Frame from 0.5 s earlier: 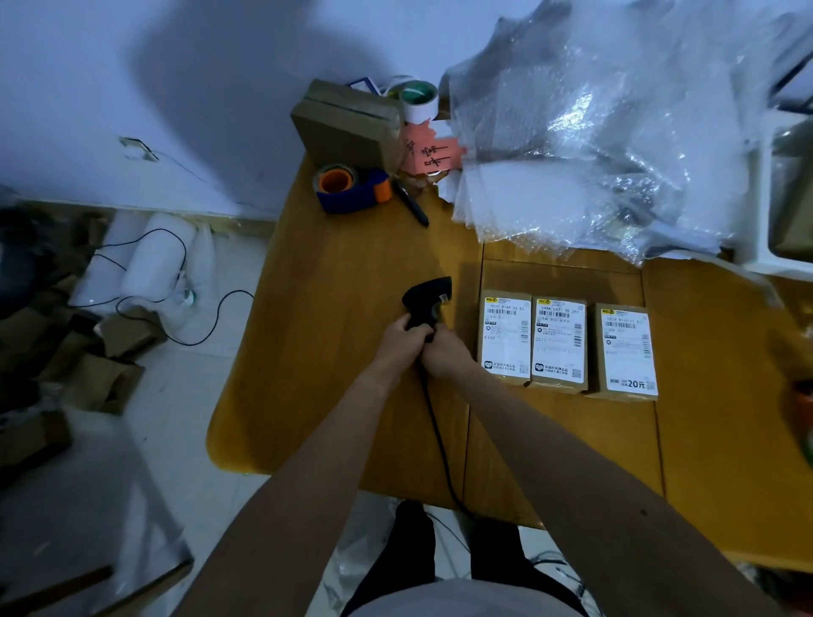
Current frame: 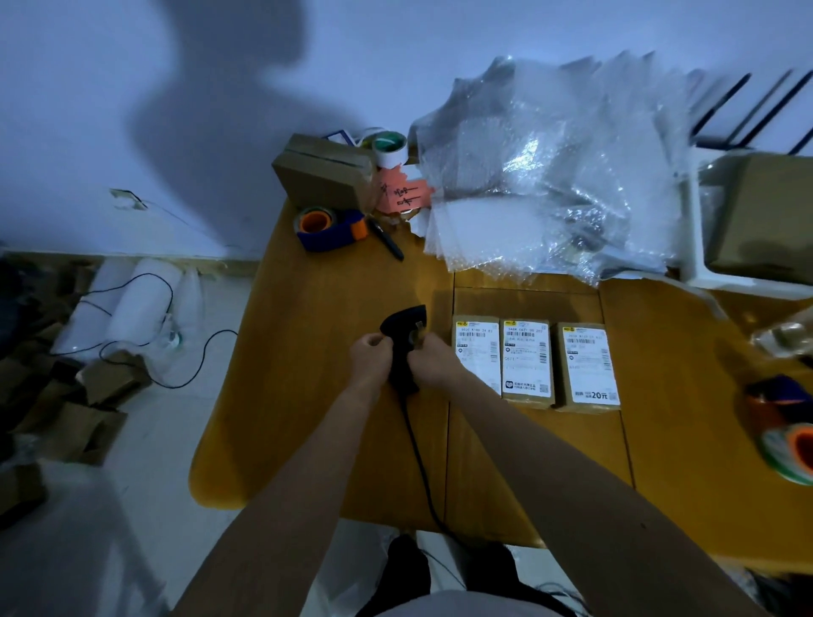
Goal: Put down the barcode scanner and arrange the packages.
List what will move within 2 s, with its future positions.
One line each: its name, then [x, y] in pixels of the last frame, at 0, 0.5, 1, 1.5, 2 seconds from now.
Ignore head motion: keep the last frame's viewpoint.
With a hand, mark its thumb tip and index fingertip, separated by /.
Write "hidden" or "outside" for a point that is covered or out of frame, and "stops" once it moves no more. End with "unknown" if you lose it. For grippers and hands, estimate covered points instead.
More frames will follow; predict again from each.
small cardboard box with white label: [478, 354] [478, 354] [477, 359] [484, 359] [492, 363]
left hand: [388, 339]/[390, 338] [427, 338]/[434, 339] [469, 375]/[435, 352] [470, 378]/[451, 364] [478, 385]/[459, 368]
right hand: [413, 360]/[410, 359] [499, 340]/[499, 326] [599, 386]/[619, 359] [590, 389]/[606, 379] [599, 391]/[614, 382]

